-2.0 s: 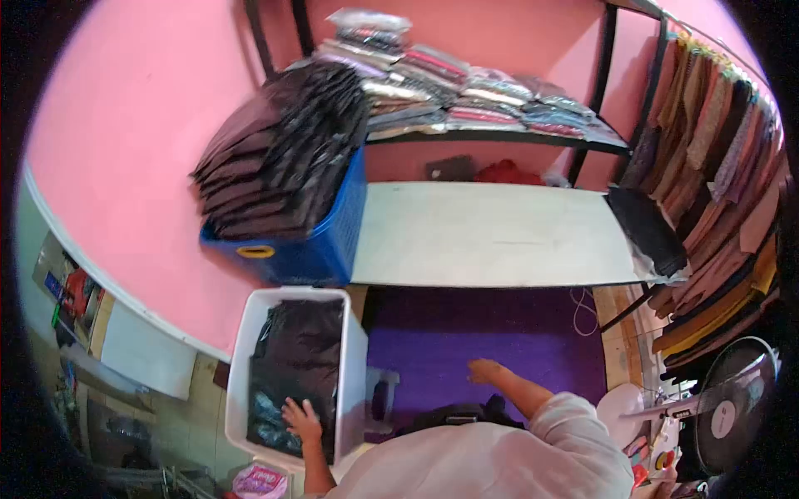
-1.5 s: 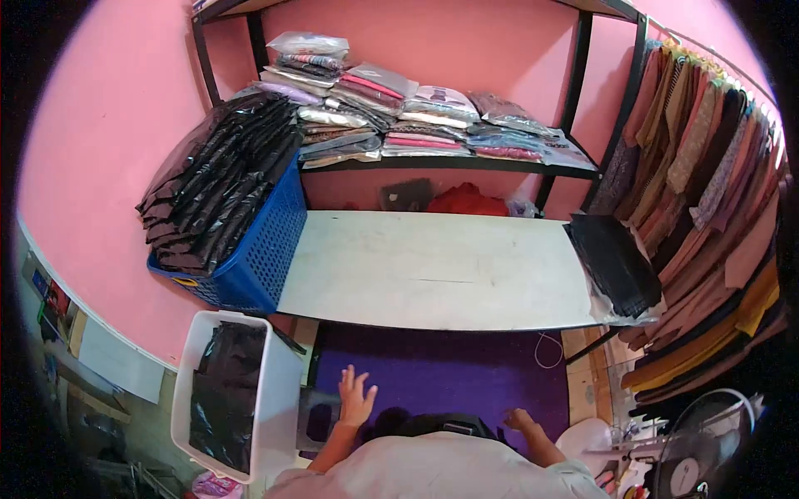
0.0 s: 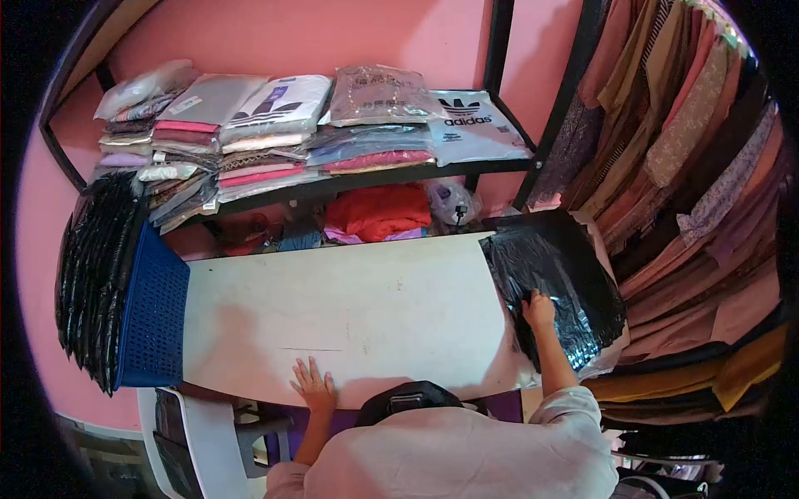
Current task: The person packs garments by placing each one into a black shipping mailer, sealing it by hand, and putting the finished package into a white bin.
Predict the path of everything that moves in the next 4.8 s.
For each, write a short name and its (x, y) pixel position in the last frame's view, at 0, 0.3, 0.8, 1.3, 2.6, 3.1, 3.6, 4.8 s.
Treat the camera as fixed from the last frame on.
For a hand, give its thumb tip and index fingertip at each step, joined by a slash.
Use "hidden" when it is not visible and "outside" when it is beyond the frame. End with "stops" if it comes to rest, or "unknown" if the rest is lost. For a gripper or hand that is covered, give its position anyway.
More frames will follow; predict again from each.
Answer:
black plastic shipping mailer: (556, 284) (555, 290) (549, 281) (414, 308) (321, 319) stops
gray garment in clear plastic bag: (211, 99) (211, 99) (211, 99) (211, 99) (211, 99) (211, 99) (202, 99) (369, 322)
left hand: (329, 376)/(310, 359) (331, 381)/(312, 366) (334, 376)/(313, 364) (372, 341)/(360, 332) unknown
right hand: (524, 302)/(535, 293) (530, 298)/(534, 293) (519, 281)/(522, 279) (402, 369)/(398, 360) (339, 306)/(337, 296) (212, 128)/(204, 111) (213, 112)/(204, 106) (395, 296)/(408, 287)

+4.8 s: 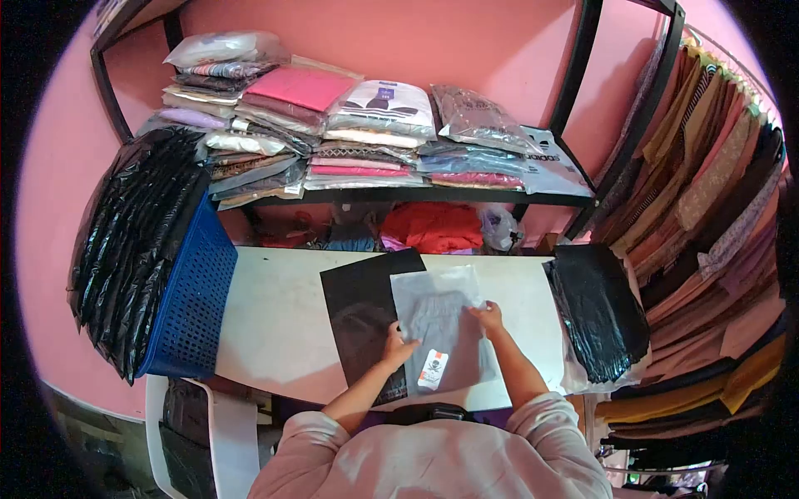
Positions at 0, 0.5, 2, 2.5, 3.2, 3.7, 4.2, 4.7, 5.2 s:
black plastic shipping mailer: (368, 318) (368, 318) (368, 318) (368, 318) (368, 318) (368, 318) (394, 332) (409, 326) (410, 324)
gray garment in clear plastic bag: (442, 329) (481, 329) (504, 317) (499, 341) (509, 349) (519, 338) (522, 328) (554, 337) (535, 375)
left hand: (419, 341)/(404, 323) (454, 301)/(456, 309) (480, 352)/(457, 344) (460, 343)/(430, 334) (484, 347)/(470, 333) (482, 344)/(470, 347) (410, 381)/(397, 358) (423, 395)/(416, 356) (408, 383)/(418, 360)
right hand: (471, 305)/(481, 299) (526, 303)/(519, 310) (530, 363)/(530, 345) (529, 332)/(533, 332) (494, 340)/(484, 329) (501, 364)/(494, 322) (506, 336)/(494, 314) (551, 330)/(552, 318) (531, 375)/(533, 362)

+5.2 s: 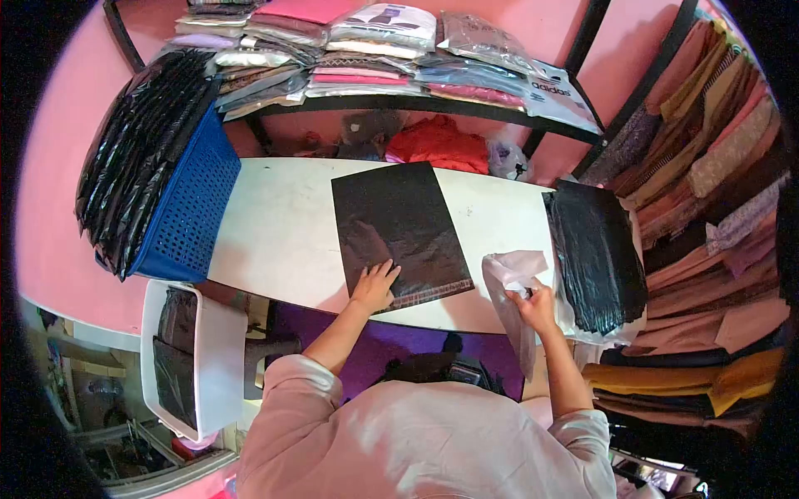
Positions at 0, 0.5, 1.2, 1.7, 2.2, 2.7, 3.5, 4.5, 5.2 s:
black plastic shipping mailer: (399, 235) (406, 238) (386, 247) (475, 233) (467, 239) (469, 236) (468, 249) (475, 259) (472, 263)
gray garment in clear plastic bag: (516, 297) (440, 313) (450, 307) (464, 316) (448, 320) (467, 316) hidden hidden hidden
left hand: (386, 289)/(399, 266) (406, 268)/(413, 256) (406, 257)/(412, 241) (451, 293)/(467, 284) (419, 301)/(439, 283) (429, 298)/(425, 288) (409, 297)/(408, 269) (470, 220)/(458, 195) (406, 338)/(431, 307)
right hand: (510, 294)/(514, 279) (430, 317)/(436, 308) (435, 278)/(435, 279) (452, 255)/(452, 251) (476, 306)/(478, 299) (511, 309)/(514, 302) (517, 312)/(522, 310) (484, 222)/(500, 200) (524, 332)/(526, 303)

